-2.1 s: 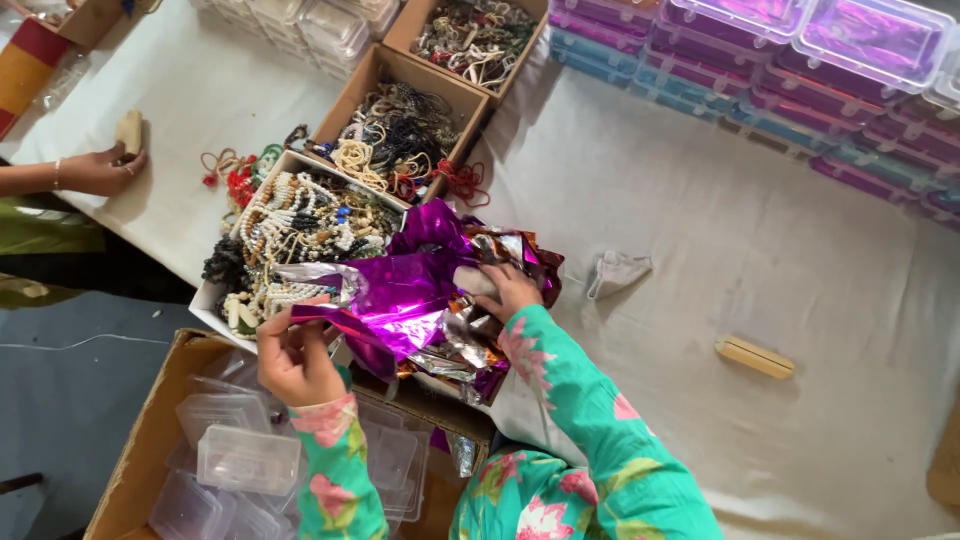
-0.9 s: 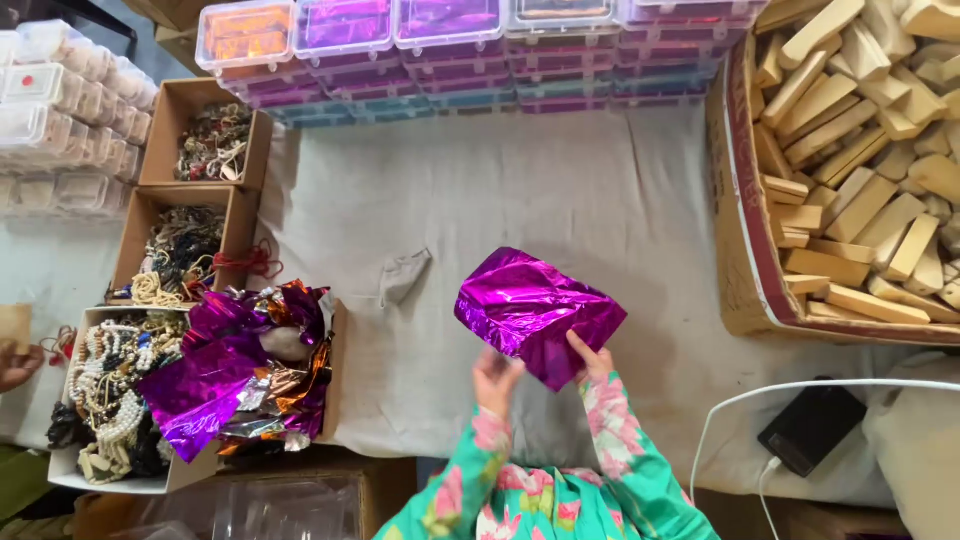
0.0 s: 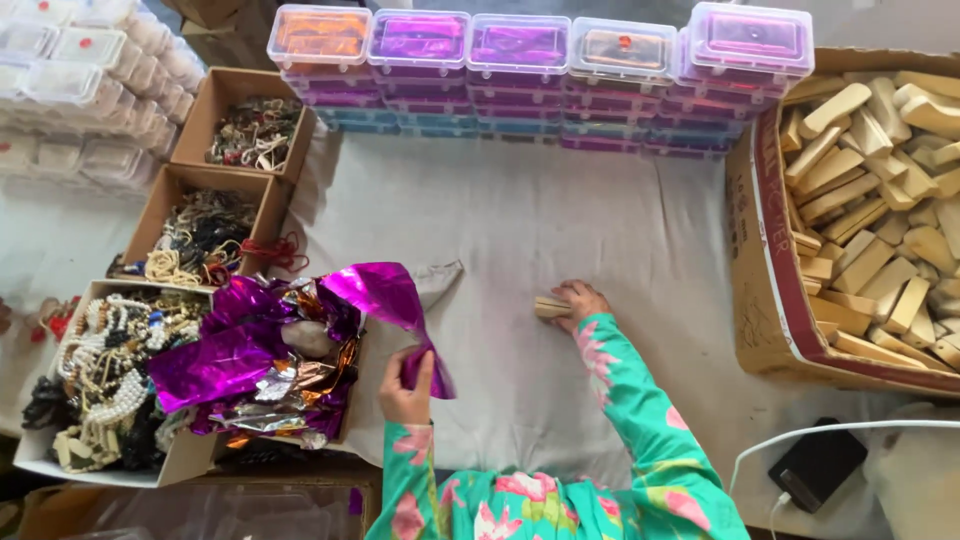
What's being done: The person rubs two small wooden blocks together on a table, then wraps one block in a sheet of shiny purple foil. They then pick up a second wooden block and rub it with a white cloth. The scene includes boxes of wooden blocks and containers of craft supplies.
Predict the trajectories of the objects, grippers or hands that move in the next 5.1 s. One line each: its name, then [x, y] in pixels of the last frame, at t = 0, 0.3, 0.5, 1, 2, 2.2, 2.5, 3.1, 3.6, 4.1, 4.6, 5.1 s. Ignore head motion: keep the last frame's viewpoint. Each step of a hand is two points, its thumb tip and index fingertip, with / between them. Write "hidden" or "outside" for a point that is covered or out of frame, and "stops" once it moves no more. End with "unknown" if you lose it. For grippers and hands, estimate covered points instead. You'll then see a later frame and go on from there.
purple foil sheet with silver back: [393, 306] [442, 315] [499, 298] [537, 299] [548, 280] stops
grooved wooden block: [554, 307] [577, 314] [604, 327] [621, 348] [536, 309] [528, 294] [553, 319] [553, 329] [551, 330] [551, 327] [556, 324] [559, 319]
left hand: [426, 354]/[414, 348] [511, 340]/[508, 325] [560, 328]/[558, 316] [549, 352]/[552, 338] [540, 347]/[524, 312] [540, 345]/[517, 303] [542, 350]/[508, 298] [529, 344]/[528, 314] [526, 344]/[526, 311] [529, 341]/[520, 316] [549, 353]/[542, 309] [545, 331]/[548, 313]
right hand: [556, 319]/[554, 288] [576, 328]/[579, 303] [598, 340]/[609, 319] [614, 360]/[629, 339] [532, 323]/[536, 296] [526, 310]/[533, 281] [557, 328]/[557, 304] [563, 346]/[557, 310] [565, 347]/[562, 317] [562, 342]/[568, 312] [565, 334]/[572, 308] [559, 342]/[562, 308]

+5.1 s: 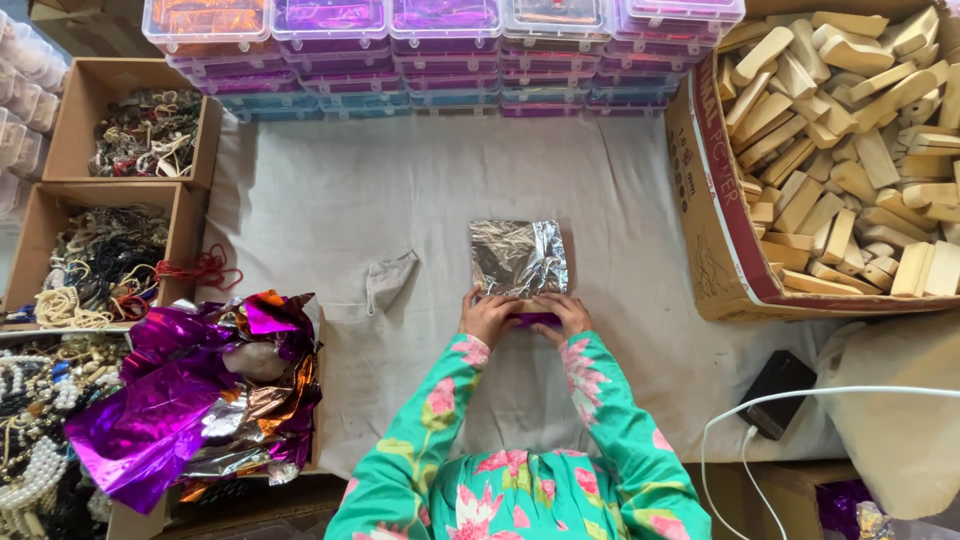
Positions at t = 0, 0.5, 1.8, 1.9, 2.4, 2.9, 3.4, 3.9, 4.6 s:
left hand: [519, 321]/[519, 302] [519, 315]/[517, 302] [510, 315]/[511, 293] [506, 309]/[511, 293] [501, 304]/[509, 292] [499, 311]/[498, 264] [499, 306]/[486, 259] [501, 305]/[489, 267] [508, 303]/[510, 271]
right hand: [533, 331]/[534, 296] [534, 320]/[535, 293] [530, 319]/[523, 294] [530, 318]/[522, 294] [531, 318]/[520, 290] [523, 311]/[521, 280] [519, 301]/[525, 276] [521, 293]/[526, 272] [522, 292]/[525, 270]

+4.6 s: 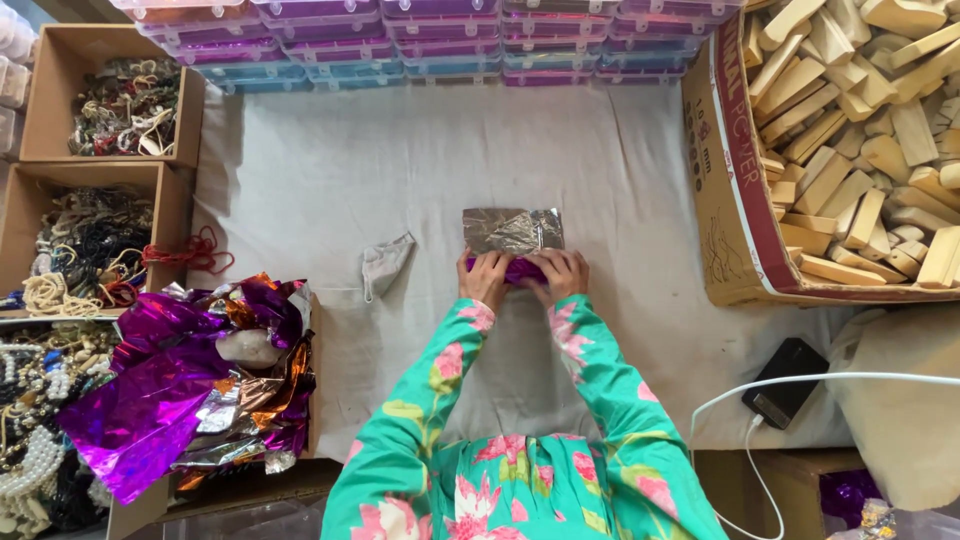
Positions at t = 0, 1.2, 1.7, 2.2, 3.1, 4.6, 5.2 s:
purple foil sheet with silver back: [513, 246] [512, 258] [515, 260] [514, 261] [515, 265] [410, 194] [399, 184]
left hand: [510, 287]/[512, 254] [504, 285]/[495, 259] [502, 264]/[489, 256] [499, 265]/[484, 228] [498, 283]/[498, 250] [408, 218]/[387, 207] [392, 213]/[368, 186]
right hand: [524, 276]/[528, 253] [528, 284]/[531, 258] [525, 266]/[533, 242] [522, 264]/[529, 224] [524, 265]/[527, 247] [582, 272]/[576, 265] [582, 273]/[576, 265]

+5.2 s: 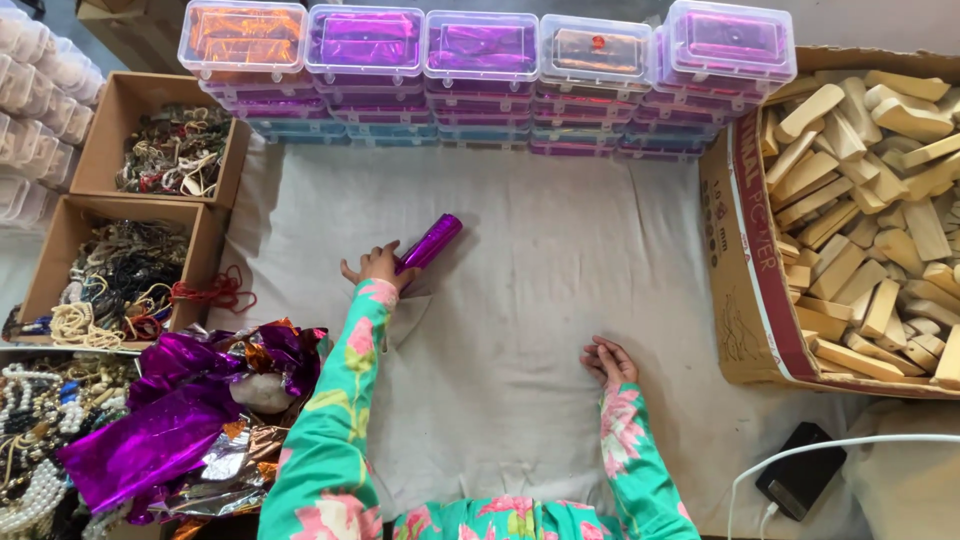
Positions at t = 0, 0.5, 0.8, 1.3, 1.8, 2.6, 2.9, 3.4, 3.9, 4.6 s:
purple foil sheet with silver back: [427, 246] [408, 254] stops
small white cloth: [408, 316] [408, 316] [415, 314] [513, 372] [511, 397] [518, 377] stops
left hand: [418, 274]/[397, 245] [403, 260]/[387, 243] [419, 322]/[402, 302] [504, 385]/[507, 375] [526, 436]/[505, 390] [515, 370]/[504, 365] stops
right hand: [602, 346]/[596, 337] [602, 346]/[596, 339] [602, 349]/[596, 341] [524, 378]/[527, 365] [524, 408]/[527, 399] [729, 346]/[743, 333] [776, 307]/[805, 282] [773, 303]/[782, 293] [788, 309]/[788, 289] [787, 296]/[809, 279]

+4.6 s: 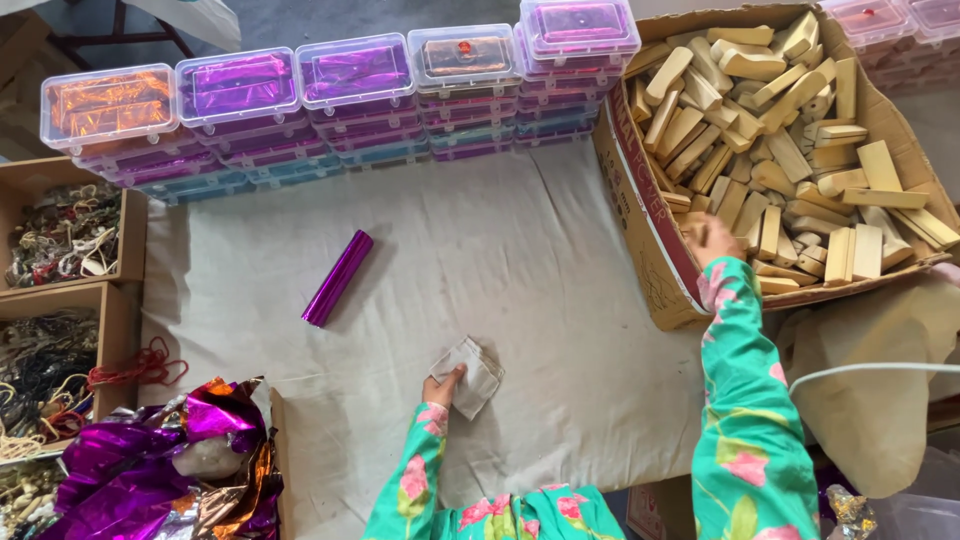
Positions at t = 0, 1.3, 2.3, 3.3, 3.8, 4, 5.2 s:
small white cloth: [470, 376] [468, 378] [470, 384] [448, 375] [459, 379] [465, 383] [478, 390]
pale wooden block: hidden hidden [611, 202] [380, 367] [380, 367] [380, 367] [460, 348]
pale wooden block: hidden hidden [503, 326] outside stops
right hand: [682, 241]/[697, 221] [670, 223]/[685, 200] [604, 231]/[630, 216] [457, 419]/[457, 373] [482, 408]/[462, 384] [484, 404]/[466, 388] [495, 399]/[482, 378]

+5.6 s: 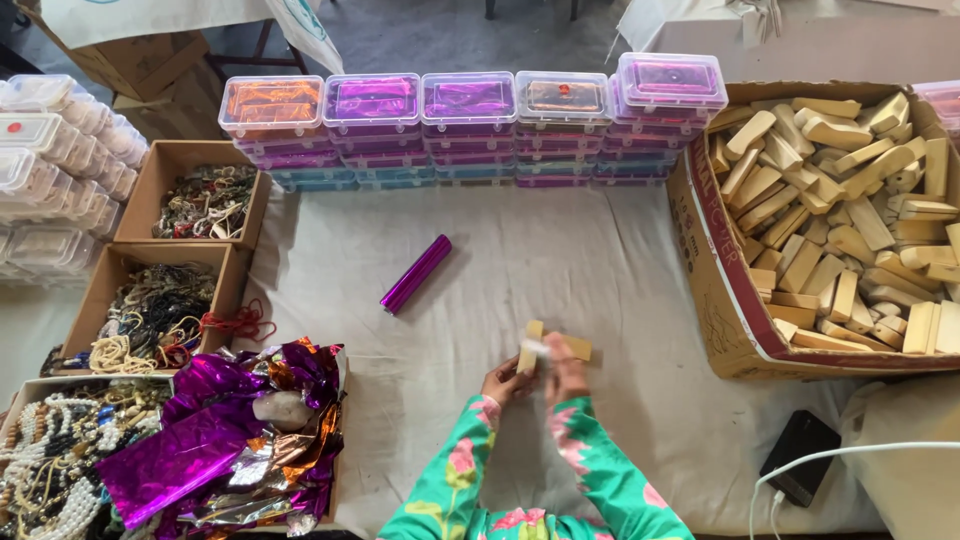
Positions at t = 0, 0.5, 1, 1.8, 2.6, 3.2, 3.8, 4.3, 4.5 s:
right hand: [559, 358]/[555, 340] [555, 372]/[536, 344] [543, 376]/[532, 360] [538, 353]/[529, 341] [541, 378]/[523, 364] [538, 373]/[524, 362] [538, 377]/[524, 368] [527, 369]/[517, 358] [531, 364]/[533, 359]

